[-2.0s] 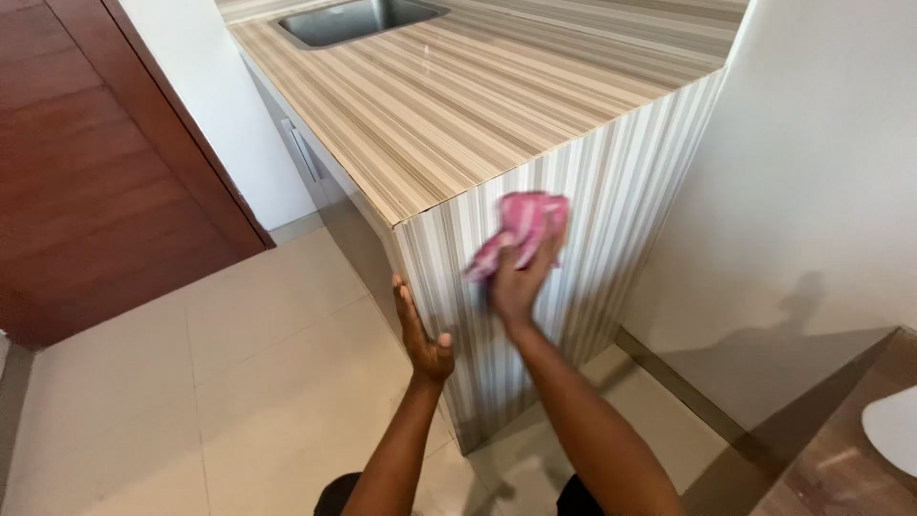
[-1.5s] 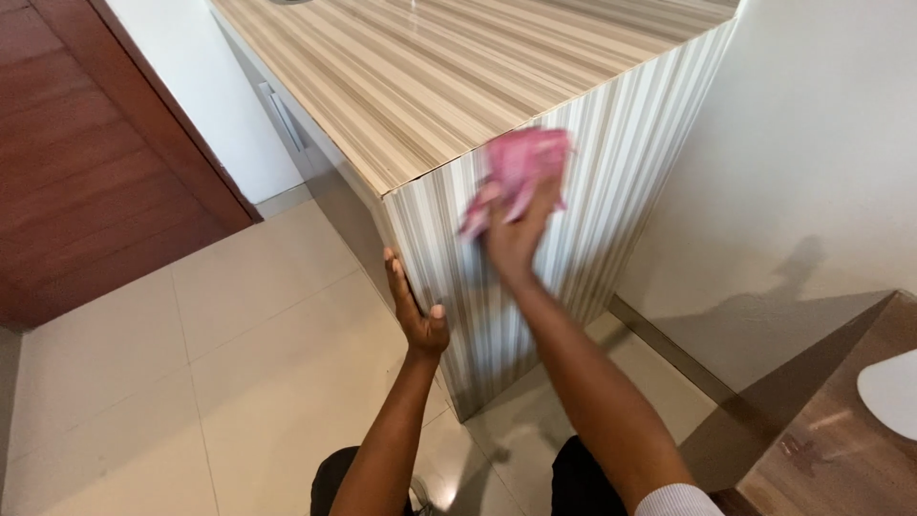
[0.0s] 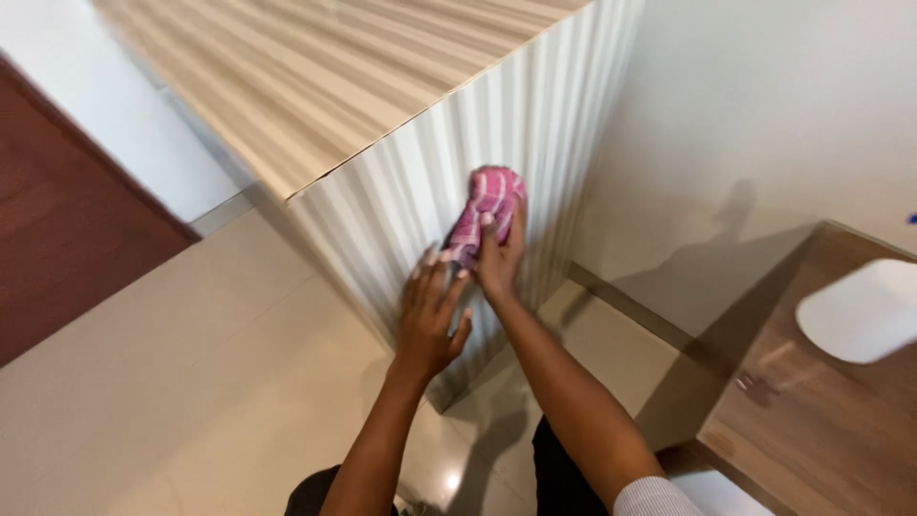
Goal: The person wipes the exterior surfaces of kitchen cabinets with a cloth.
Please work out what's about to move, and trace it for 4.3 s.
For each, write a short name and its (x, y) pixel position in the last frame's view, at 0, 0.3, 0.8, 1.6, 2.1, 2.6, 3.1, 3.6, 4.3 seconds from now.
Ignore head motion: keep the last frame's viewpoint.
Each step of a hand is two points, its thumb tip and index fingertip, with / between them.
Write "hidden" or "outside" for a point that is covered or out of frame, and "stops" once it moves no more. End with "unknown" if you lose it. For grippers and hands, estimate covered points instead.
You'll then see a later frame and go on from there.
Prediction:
pink checked cloth: (489, 209) (476, 234) (482, 201) (491, 228) (496, 219) (506, 209) (460, 204) (459, 241) (509, 210)
left hand: (466, 307)/(461, 271) (471, 298)/(464, 258) (471, 289)/(466, 249) (470, 287)/(472, 245) (465, 287)/(472, 250) (463, 279)/(452, 243) (480, 312)/(472, 277) (476, 322)/(475, 316) (467, 299)/(471, 282)
right hand: (486, 217)/(508, 193) (484, 250)/(492, 218) (497, 227)/(488, 188) (487, 242)/(508, 214) (493, 233)/(513, 203) (508, 213)/(530, 185) (462, 214)/(477, 166) (435, 263)/(429, 242) (510, 215)/(539, 185)

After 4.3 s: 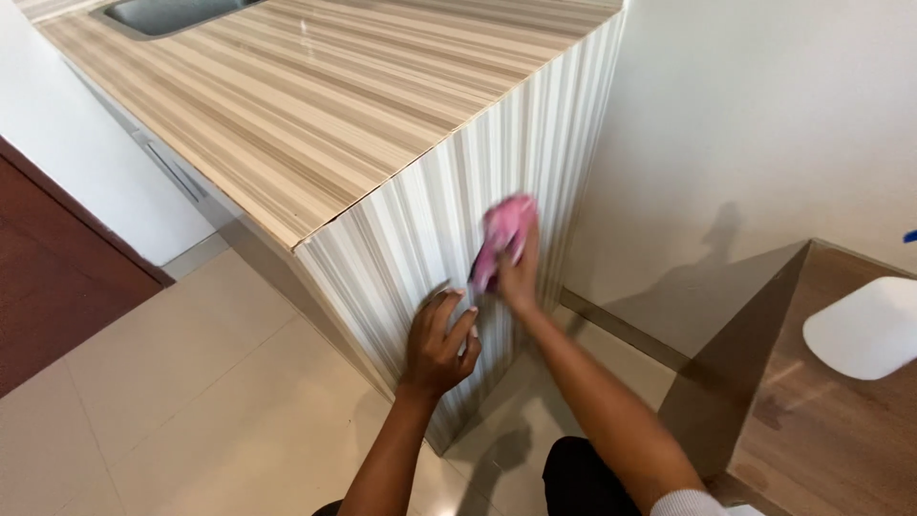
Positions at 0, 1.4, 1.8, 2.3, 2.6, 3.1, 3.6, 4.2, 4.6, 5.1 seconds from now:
pink checked cloth: (504, 234) (455, 246) (466, 187) (509, 183) (479, 200) (533, 198) (552, 179) (538, 194) (550, 171) (527, 161)
left hand: (468, 327)/(472, 310) (470, 331)/(450, 291) (481, 332)/(470, 291) (483, 301)/(474, 260) (486, 290)/(474, 252) (499, 281)/(486, 238) (495, 292)/(484, 251) (509, 288)/(498, 247) (517, 284)/(509, 244) (525, 285)/(516, 249)
right hand: (505, 239)/(532, 208) (462, 268)/(476, 230) (468, 193)/(498, 170) (497, 202)/(516, 170) (503, 215)/(516, 189) (530, 206)/(550, 183) (545, 191)/(567, 166) (540, 198)/(565, 184) (550, 181)/(570, 157) (527, 178)/(542, 141)

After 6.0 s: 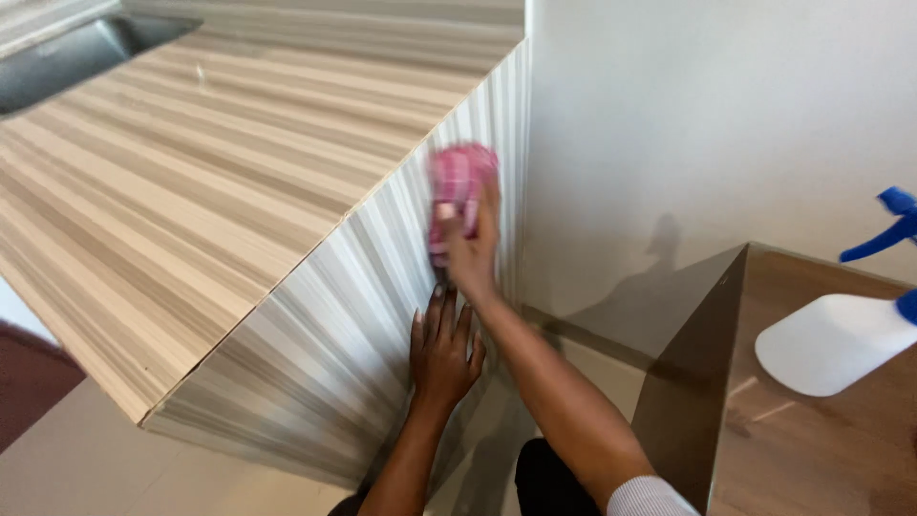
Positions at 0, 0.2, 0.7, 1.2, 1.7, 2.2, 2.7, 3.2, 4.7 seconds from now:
pink checked cloth: (460, 188) (391, 219) (425, 192) (481, 201) (476, 192) (470, 208) (470, 182) (463, 141) (475, 312)
left hand: (476, 334)/(464, 304) (480, 338)/(461, 300) (459, 336)/(454, 302) (454, 337)/(451, 301) (448, 339)/(447, 300) (454, 335)/(449, 297) (465, 289)/(453, 235) (476, 267)/(457, 218) (437, 378)/(436, 345)
right hand: (448, 206)/(476, 166) (392, 235)/(417, 183) (439, 205)/(469, 163) (477, 214)/(505, 193) (469, 210)/(503, 183) (467, 229)/(486, 199) (467, 203)/(481, 170) (462, 164)/(481, 125) (468, 301)/(485, 291)

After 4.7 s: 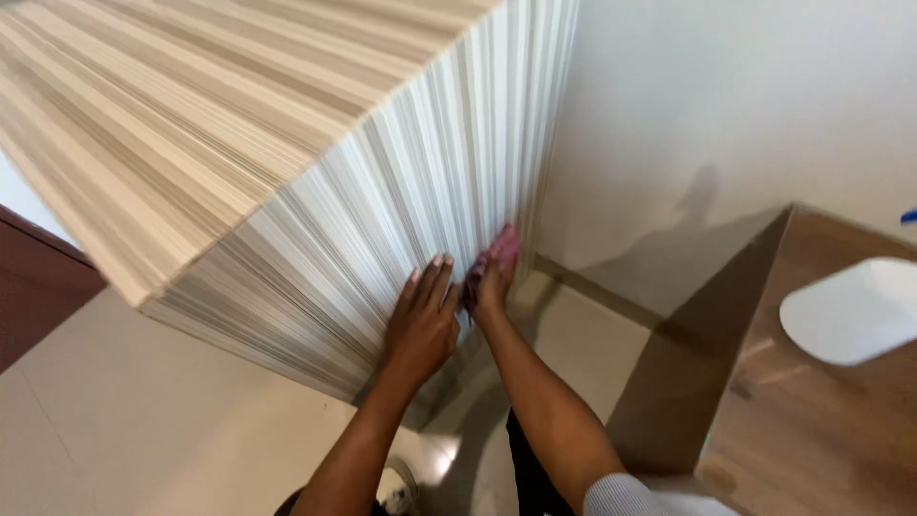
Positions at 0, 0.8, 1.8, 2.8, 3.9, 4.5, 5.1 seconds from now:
pink checked cloth: (496, 257) (473, 241) (471, 280) (468, 270) (502, 240) (511, 235) (507, 227)
left hand: (452, 316)/(453, 282) (453, 322)/(460, 272) (458, 290)/(448, 272) (423, 299)/(426, 263) (476, 305)/(479, 259) (490, 307)/(486, 253) (488, 315)/(480, 264)
right hand: (490, 244)/(509, 236) (463, 265)/(488, 234) (503, 282)/(506, 242) (464, 258)/(489, 248) (494, 243)/(508, 227) (509, 234)/(522, 223) (497, 242)/(511, 219)

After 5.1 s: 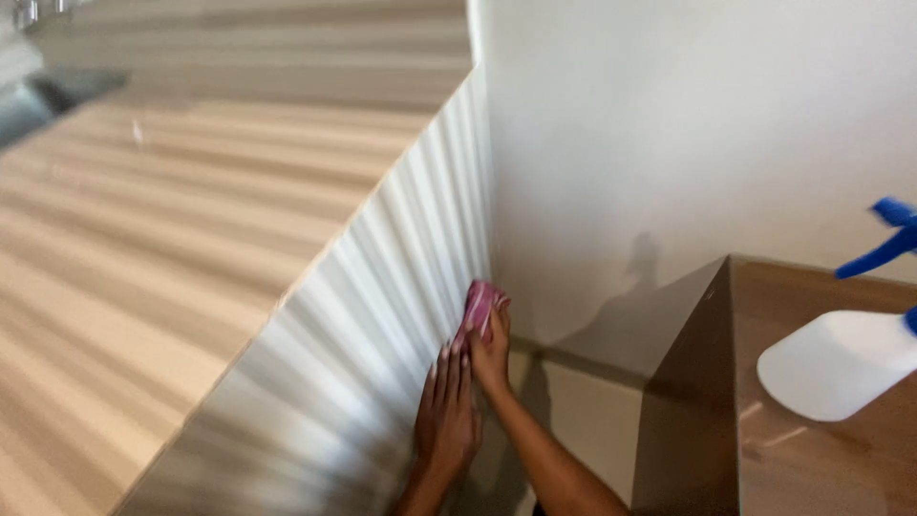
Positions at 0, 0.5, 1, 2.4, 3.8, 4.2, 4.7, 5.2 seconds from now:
pink checked cloth: (480, 308) (498, 314) (496, 326) (481, 366) (246, 470) (417, 454) (401, 463) (415, 421)
left hand: (476, 409)/(460, 355) (479, 415)/(469, 359) (478, 409)/(469, 360) (436, 461)/(430, 409) outside outside outside/(376, 485) outside/(380, 479)
right hand: (473, 325)/(483, 299) (501, 305)/(504, 292) (498, 326)/(503, 315) (481, 364)/(489, 338) outside/(235, 496) (410, 457)/(429, 421) outside/(374, 478) (405, 463)/(420, 420)

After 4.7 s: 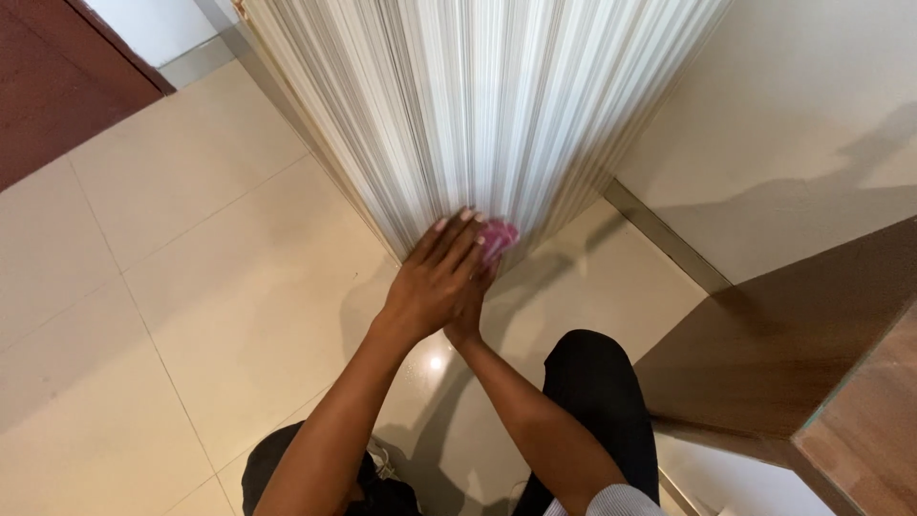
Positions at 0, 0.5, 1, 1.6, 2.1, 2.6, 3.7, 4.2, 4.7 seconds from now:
pink checked cloth: (496, 238) (516, 211) (535, 204) (518, 247) (527, 232) (514, 201) (512, 207) (510, 191) (510, 223)
left hand: (468, 273)/(481, 235) (472, 268)/(482, 234) (479, 279)/(495, 244) (490, 277)/(499, 240) (497, 280)/(513, 244) (492, 232)/(492, 206) (461, 250)/(475, 205) (471, 260)/(486, 213) (460, 261)/(483, 222)
right hand: (437, 270)/(468, 238) (492, 244)/(521, 213) (522, 219)/(551, 192) (522, 249)/(536, 230) (523, 239)/(536, 218) (510, 243)/(549, 193) (478, 220)/(519, 198) (478, 218)/(509, 190) (501, 234)/(519, 228)

